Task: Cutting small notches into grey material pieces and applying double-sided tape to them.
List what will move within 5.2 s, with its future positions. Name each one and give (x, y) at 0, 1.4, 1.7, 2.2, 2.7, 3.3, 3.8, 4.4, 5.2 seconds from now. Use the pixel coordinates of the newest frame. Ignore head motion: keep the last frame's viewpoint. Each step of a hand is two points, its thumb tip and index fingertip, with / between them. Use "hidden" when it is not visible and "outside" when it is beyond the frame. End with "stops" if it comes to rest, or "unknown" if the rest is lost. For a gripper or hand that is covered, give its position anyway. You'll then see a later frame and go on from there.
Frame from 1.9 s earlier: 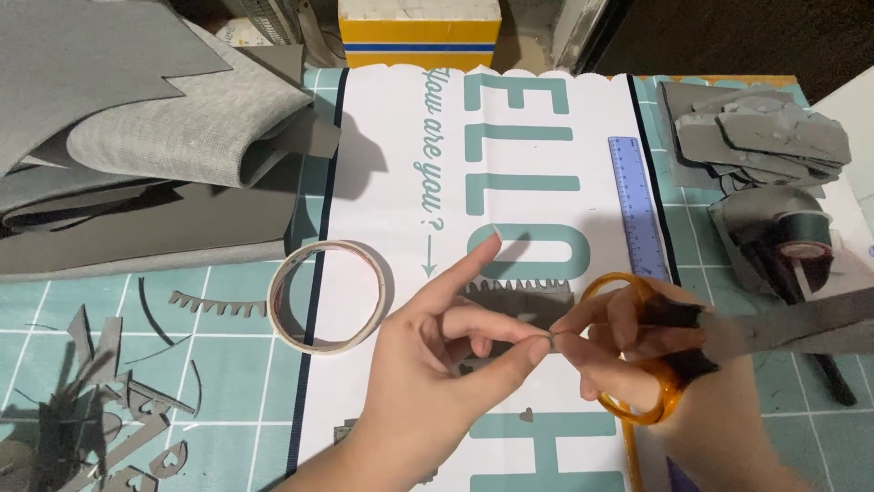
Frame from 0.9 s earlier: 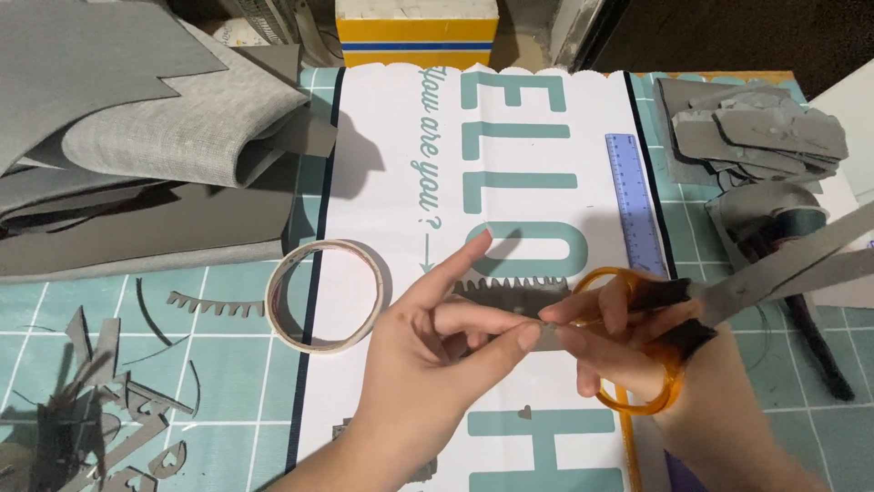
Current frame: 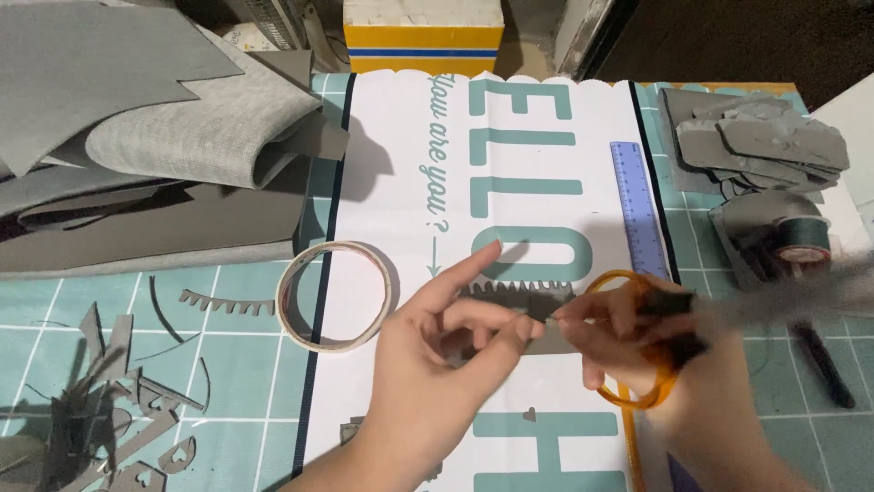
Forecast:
orange-handled scissors: (713, 317) (588, 278) (565, 279) (549, 276) (538, 279) (529, 278) (523, 280) (566, 265) (733, 236)
small piece of white double-sided tape: (500, 242) (520, 187) (518, 188) (515, 189) (512, 190) hidden hidden (526, 307) (561, 327)
left hand: (527, 324)/(502, 247) (516, 330)/(512, 192) (513, 324)/(509, 189) (516, 327)/(507, 190) (509, 325)/(503, 189) (492, 326)/(482, 297) (508, 386)/(534, 350) (467, 388)/(509, 333) (495, 406)/(540, 323)
right hand: (570, 327)/(635, 348) (547, 336)/(574, 332) (545, 335)/(562, 337) (536, 333)/(556, 325) (534, 341)/(566, 333) (528, 341)/(549, 326) (566, 354)/(545, 327) (559, 322)/(573, 322) (622, 283)/(646, 305)

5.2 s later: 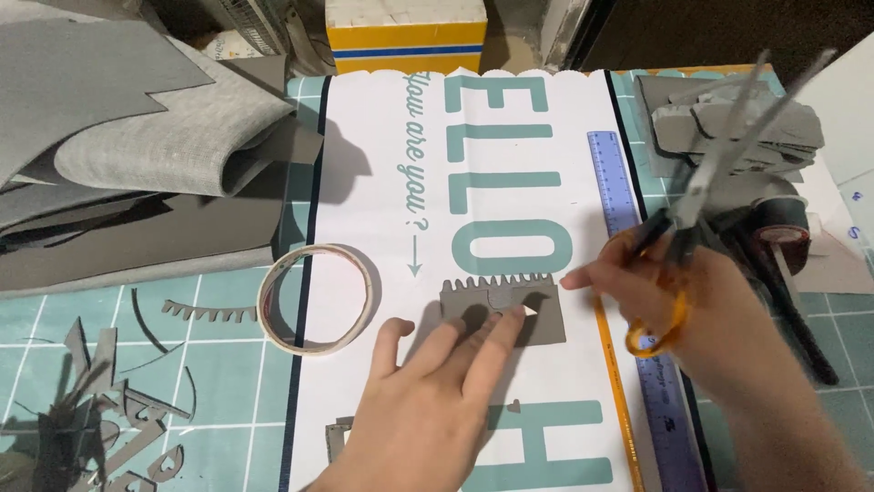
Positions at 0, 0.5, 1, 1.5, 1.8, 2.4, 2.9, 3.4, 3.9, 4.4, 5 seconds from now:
orange-handled scissors: (687, 212) (590, 242) (569, 260) (571, 259) (578, 259) (556, 271) (576, 267) (631, 254) (615, 260) (629, 271) (681, 291)
tiny grey cutout: hidden hidden hidden hidden hidden (510, 309) (523, 311) (507, 342) (512, 335) (523, 323) (524, 328)
small piece of white double-sided tape: (529, 310) (534, 299) (529, 285) (527, 286) (520, 278) (487, 288) (476, 288) (483, 292) (487, 290) (501, 312) (520, 327)
left hand: (470, 391)/(507, 306) (481, 388)/(512, 298) (482, 379)/(511, 285) (483, 382)/(512, 286) (473, 371)/(500, 279) (470, 325)/(482, 292) (462, 321)/(473, 295) (508, 360)/(481, 300) (489, 348)/(486, 301) (487, 354)/(501, 323) (497, 369)/(507, 326)
right hand: (586, 264)/(610, 284) (543, 293)/(554, 321) (543, 308)/(550, 309) (546, 313)/(550, 309) (545, 311)/(558, 310) (522, 317)/(527, 302) (534, 319)/(552, 312) (526, 337)/(568, 329) (531, 332)/(563, 343) (539, 326)/(571, 336) (585, 308)/(626, 300)

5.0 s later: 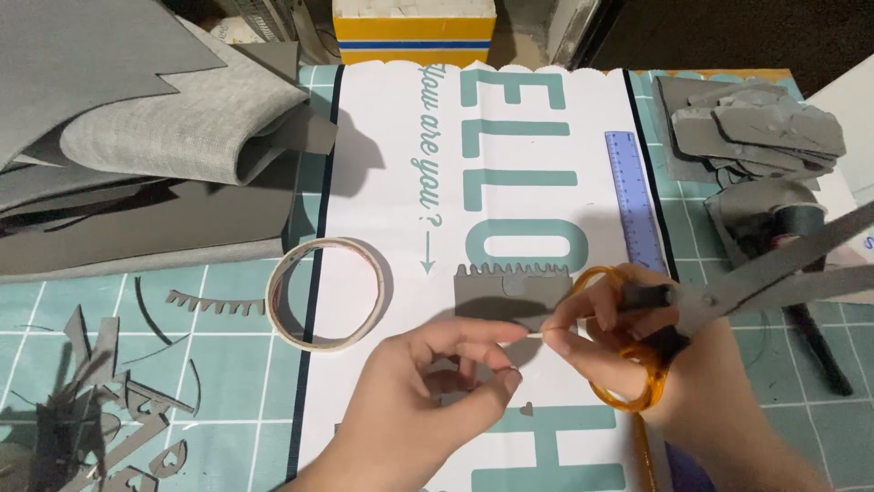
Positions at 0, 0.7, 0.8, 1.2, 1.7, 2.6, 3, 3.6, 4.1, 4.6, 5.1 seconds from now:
orange-handled scissors: (701, 302) (692, 269) (692, 271) (564, 338) (536, 362) (535, 355) (538, 338) (521, 356) (517, 364) (522, 415) (532, 443)
tiny grey cutout: (537, 335) (524, 344) (522, 346) (470, 309) (455, 299) (451, 301) (447, 290) (424, 272) (443, 285) (467, 326) (494, 365)
small piece of white double-sided tape: (533, 333) (522, 345) (520, 347) (475, 304) (461, 295) (454, 300) (450, 288) (427, 270) (444, 284) (468, 325) hidden
left hand: (510, 378)/(520, 333) (504, 357)/(516, 354) (503, 358)/(511, 362) (461, 322)/(466, 325) (448, 313)/(447, 318) (443, 315)/(442, 316) (434, 307)/(443, 304) (401, 307)/(414, 290) (430, 309)/(442, 295) (459, 344)/(464, 335) (483, 371)/(498, 365)
right hand: (599, 316)/(641, 309) (556, 344)/(595, 338) (572, 329)/(613, 343) (531, 406)/(564, 407) (511, 426)/(505, 369) (521, 419)/(544, 402) (522, 403)/(576, 395) (542, 386)/(576, 352) (571, 406)/(572, 337) (570, 414)/(579, 372) (482, 424)/(491, 407)

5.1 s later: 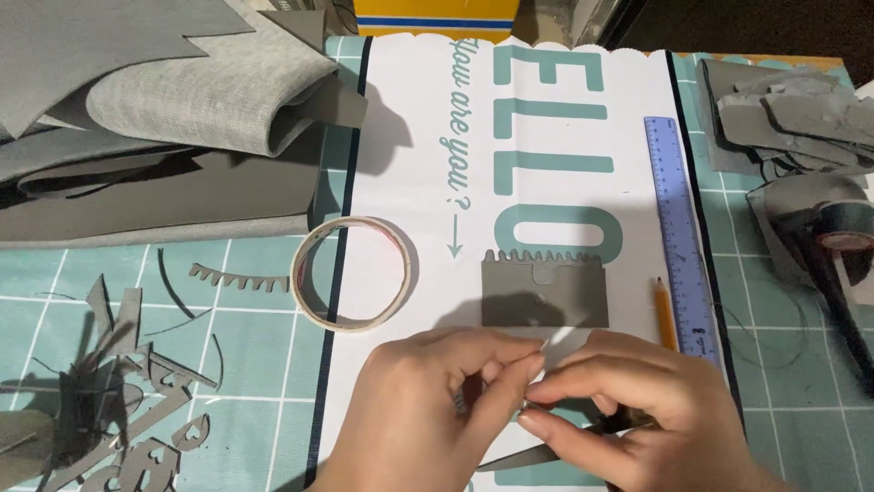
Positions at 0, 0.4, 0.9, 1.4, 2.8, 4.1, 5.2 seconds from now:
tiny grey cutout: (541, 358) (541, 359) (542, 358) (543, 354) (554, 353) (570, 360) (599, 378)
left hand: (529, 364)/(544, 357) (531, 365)/(543, 356) (531, 365)/(544, 355) (532, 369)/(542, 359) (541, 362)/(547, 360) (557, 364)/(566, 357) (607, 390)/(603, 385)
right hand: (522, 418)/(533, 401) (532, 425)/(533, 404) (524, 427)/(536, 411) (527, 428)/(538, 408) (573, 357)/(579, 330) (604, 367)/(576, 373) (599, 359)/(601, 346)

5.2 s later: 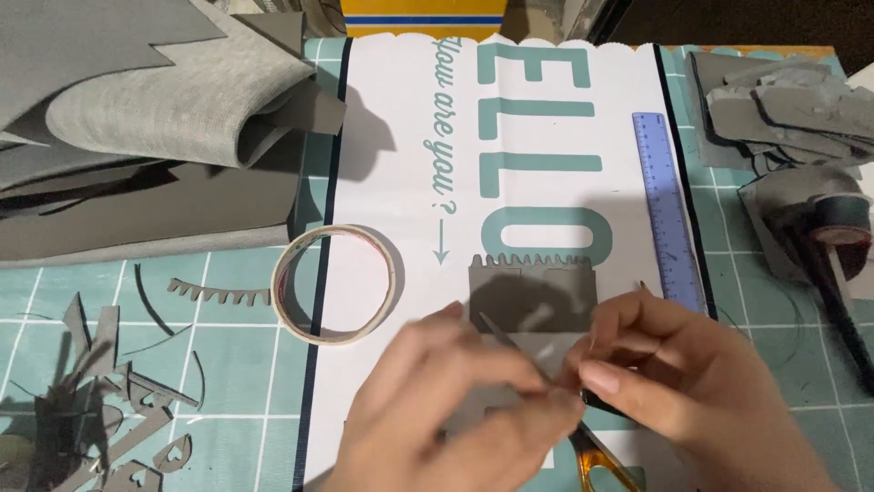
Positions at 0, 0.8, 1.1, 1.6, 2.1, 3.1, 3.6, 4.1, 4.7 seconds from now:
tiny grey cutout: (582, 391) (587, 415) (572, 400) (539, 355) (555, 369) (547, 359) (547, 363) (554, 373) (549, 370)
small piece of white double-sided tape: hidden hidden (572, 400) (539, 355) (555, 369) (548, 361) (547, 364) (554, 374) (550, 372)
left hand: (584, 411)/(580, 405) (575, 426)/(584, 401) (585, 410)/(565, 379) (531, 371)/(530, 360) (541, 382)/(542, 367) (538, 377)/(541, 359) (536, 375)/(538, 366) (542, 386)/(542, 380) (537, 382)/(537, 381)
right hand: (585, 367)/(588, 353) (590, 409)/(582, 322) (585, 399)/(586, 320) (600, 353)/(581, 363) (585, 370)/(569, 375) (592, 369)/(557, 354) (592, 367)/(575, 357) (566, 375)/(580, 382) (580, 379)/(586, 378)

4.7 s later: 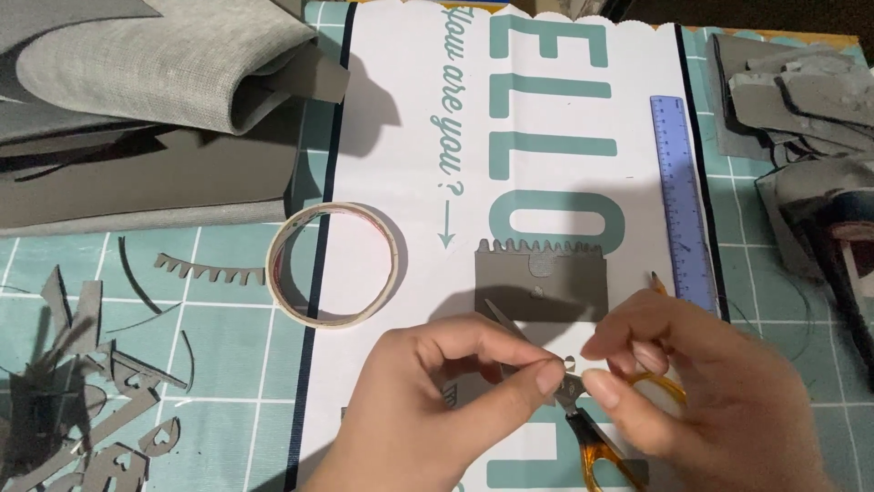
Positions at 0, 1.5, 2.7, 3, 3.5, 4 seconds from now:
tiny grey cutout: (568, 364) (590, 388) (601, 401) (599, 398) (599, 394) (580, 383)
small piece of white double-sided tape: (569, 365) (591, 388) (602, 401) (600, 398) (599, 394) (580, 383)
left hand: (555, 376)/(554, 374) (583, 404)/(574, 385) (592, 370)/(575, 409) (587, 362)/(565, 395) (609, 382)/(592, 391) (571, 392)/(566, 378)
right hand: (597, 372)/(603, 372) (606, 378)/(598, 386) (599, 409)/(590, 402) (595, 406)/(590, 399) (599, 402)/(584, 390) (583, 405)/(580, 423)

